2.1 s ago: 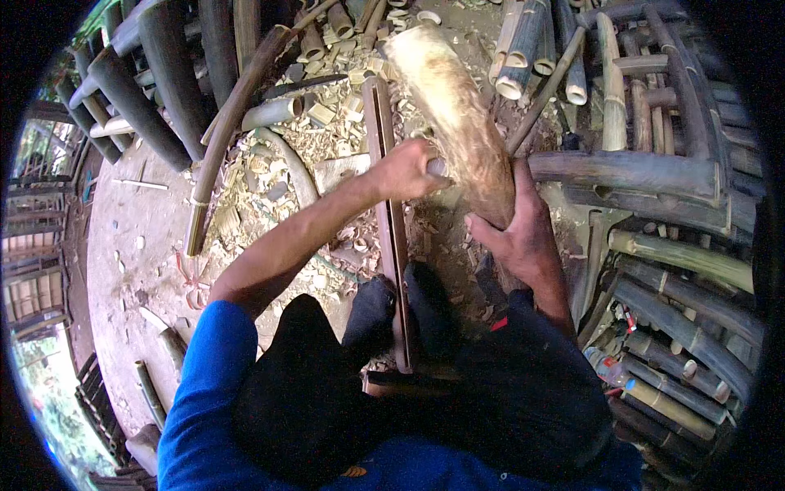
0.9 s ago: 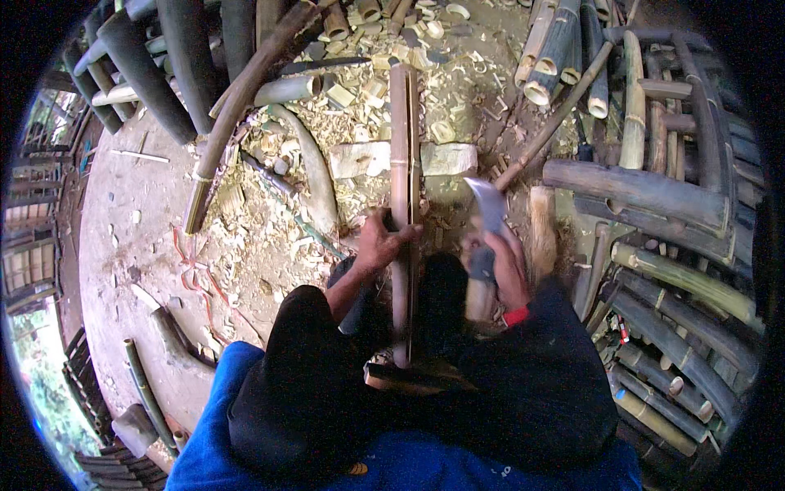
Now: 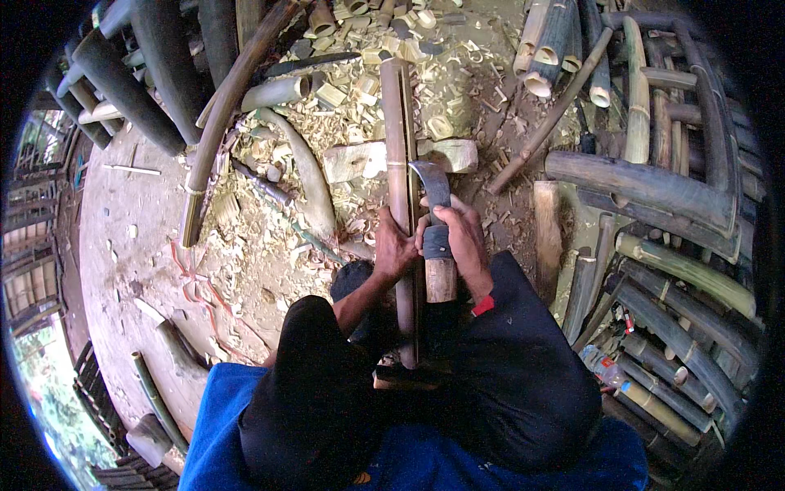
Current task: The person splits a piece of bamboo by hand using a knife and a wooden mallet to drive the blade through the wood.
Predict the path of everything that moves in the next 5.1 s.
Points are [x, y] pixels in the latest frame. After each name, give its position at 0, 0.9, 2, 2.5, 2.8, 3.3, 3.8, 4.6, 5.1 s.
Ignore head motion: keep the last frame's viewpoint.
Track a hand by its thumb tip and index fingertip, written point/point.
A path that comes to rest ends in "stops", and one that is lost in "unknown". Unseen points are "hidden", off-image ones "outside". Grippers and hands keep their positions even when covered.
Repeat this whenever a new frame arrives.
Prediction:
curved knife with wooden handle: [437, 231] [420, 174] [474, 229] [441, 229] [435, 231] [423, 222] [418, 209] [405, 146] [447, 174]
left hand: [428, 220]/[397, 213] [414, 225]/[394, 207] [136, 409]/[69, 321] unknown
right hand: [439, 208]/[424, 202] [416, 146]/[409, 146] [470, 217]/[467, 201] [426, 235]/[424, 212] [425, 242]/[429, 198] [423, 239]/[421, 192] [407, 216]/[418, 176] [392, 154]/[403, 123] [444, 158]/[435, 156]

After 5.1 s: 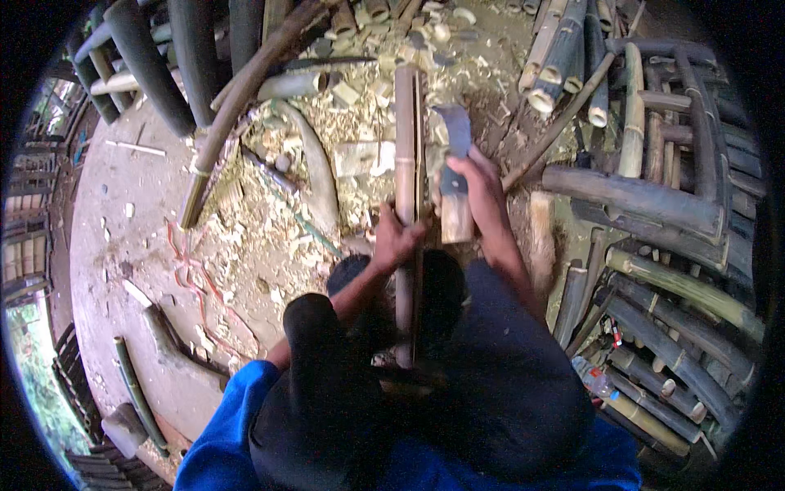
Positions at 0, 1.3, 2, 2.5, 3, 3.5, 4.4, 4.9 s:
curved knife with wooden handle: [454, 173] [468, 133] [524, 203] [483, 243] [445, 269] [436, 260] [433, 199] [438, 166]
split bamboo pole: [408, 209] [406, 199] [423, 98] [412, 155] [404, 158] [403, 154] [401, 136] [402, 137]
left hand: [425, 224]/[406, 212] [418, 213]/[409, 197] [434, 115]/[419, 108] [418, 230]/[416, 210] [413, 238]/[410, 228] [412, 238]/[407, 231] [414, 225]/[409, 214] [412, 227]/[410, 216]
right hand: [452, 158]/[443, 157] [467, 115]/[457, 109] [527, 192]/[516, 197] [482, 235]/[475, 231] [439, 261]/[433, 255] [429, 246]/[426, 246] [426, 179]/[420, 180] [434, 148]/[427, 149]

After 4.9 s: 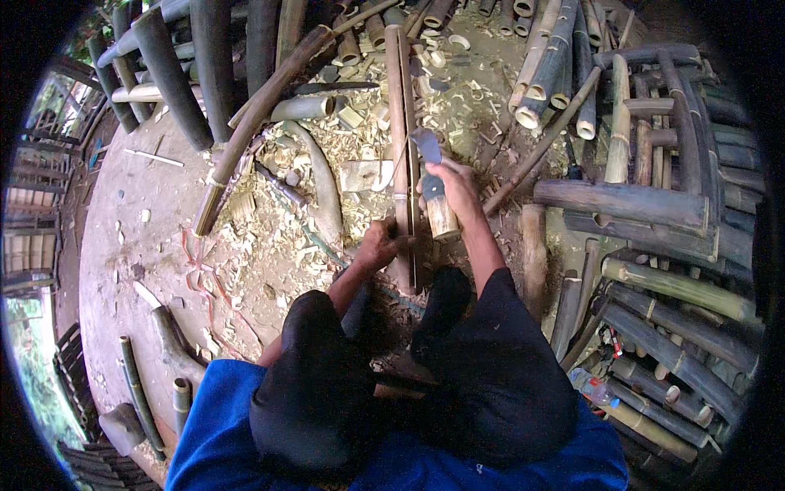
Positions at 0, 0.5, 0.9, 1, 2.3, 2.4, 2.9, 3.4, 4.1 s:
curved knife with wooden handle: [433, 183] [444, 104] [441, 220] [437, 237] [448, 193] [437, 247] [437, 282] [440, 267] [428, 231]
split bamboo pole: [402, 157] [402, 158] [410, 183] [409, 184] [414, 183] [406, 184] [406, 182] stops
left hand: [411, 240]/[410, 230] [410, 246]/[404, 232] [416, 273]/[413, 254] [411, 278]/[406, 257] [416, 276]/[411, 249] [411, 276]/[407, 247] [420, 264]/[408, 244] [419, 265]/[404, 250] [417, 262]/[405, 250]
right hand: [429, 166]/[423, 167] [440, 88]/[434, 93] [439, 210]/[432, 213] [432, 229]/[428, 231] [443, 179]/[436, 176] [430, 243]/[426, 238] [433, 293]/[439, 261] [428, 269]/[435, 250] [416, 231]/[426, 212]

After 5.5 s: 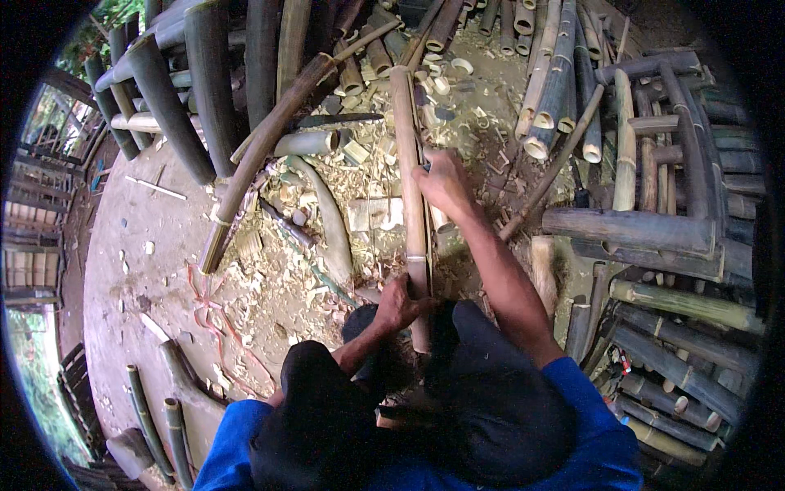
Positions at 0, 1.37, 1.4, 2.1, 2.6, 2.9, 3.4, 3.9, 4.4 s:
curved knife with wooden handle: [427, 166] [446, 308] [443, 304] [440, 251] [431, 176] [448, 257] [439, 226] [441, 212] [439, 176]
split bamboo pole: [413, 209] [413, 213] [413, 211] [415, 211] [409, 212] [421, 226] stops
left hand: [428, 301]/[411, 289] [425, 301]/[412, 289] [424, 300]/[411, 288] [430, 302]/[415, 290] [423, 302]/[413, 288] [423, 321]/[414, 299] stops
right hand: [420, 167]/[424, 154] [435, 311]/[433, 299] [434, 307]/[432, 296] [429, 250]/[431, 239] [419, 169]/[418, 163] [437, 256]/[439, 237] [428, 218]/[430, 203] [431, 211]/[431, 195] [425, 173]/[429, 160]

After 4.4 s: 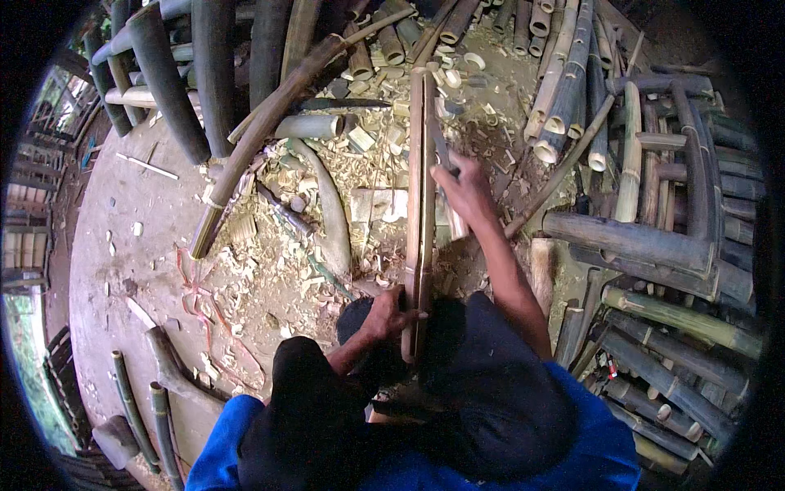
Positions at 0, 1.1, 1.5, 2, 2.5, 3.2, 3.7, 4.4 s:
curved knife with wooden handle: [446, 171] [462, 298] [449, 308] [448, 257] [456, 236] [464, 198] [463, 154] [454, 195]
left hand: [423, 314]/[410, 293] [432, 295]/[412, 268] [432, 292]/[403, 270] [433, 290]/[405, 269] [431, 294]/[405, 269] [423, 306]/[407, 276] [428, 311]/[400, 288] [427, 310]/[400, 286]
right hand: [432, 166]/[436, 153] [454, 293]/[452, 292] [444, 300]/[440, 297] [442, 242]/[438, 240] [452, 223]/[447, 221] [457, 184]/[452, 183] [458, 136]/[452, 137] [451, 178]/[444, 180]

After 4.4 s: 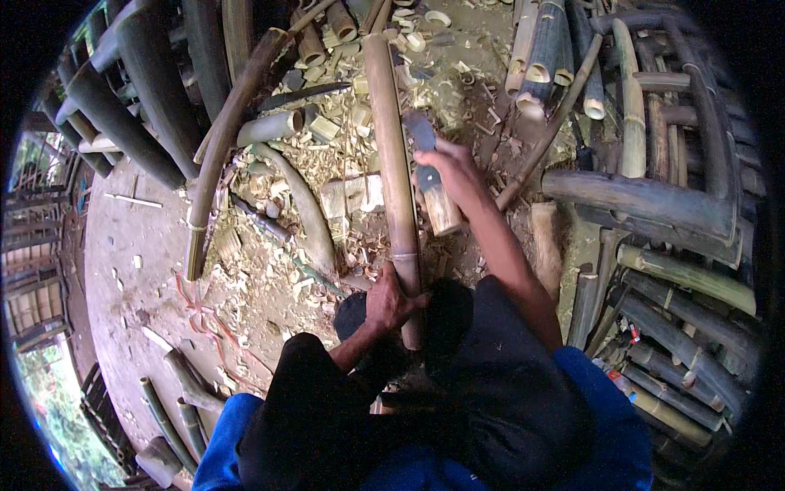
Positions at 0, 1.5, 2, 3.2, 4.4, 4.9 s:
curved knife with wooden handle: [428, 173] [443, 309] [440, 285] [618, 286] outside [537, 382]
split bamboo pole: [396, 191] [396, 189] [395, 186] [349, 111] [319, 348] [358, 339]
left hand: [425, 295]/[394, 274] [420, 274]/[391, 253] [419, 275]/[398, 259] [326, 36]/[338, 7] unknown
right hand: [421, 155]/[415, 158] [431, 309]/[431, 290] [426, 282]/[425, 269] [627, 273]/[609, 244] unknown

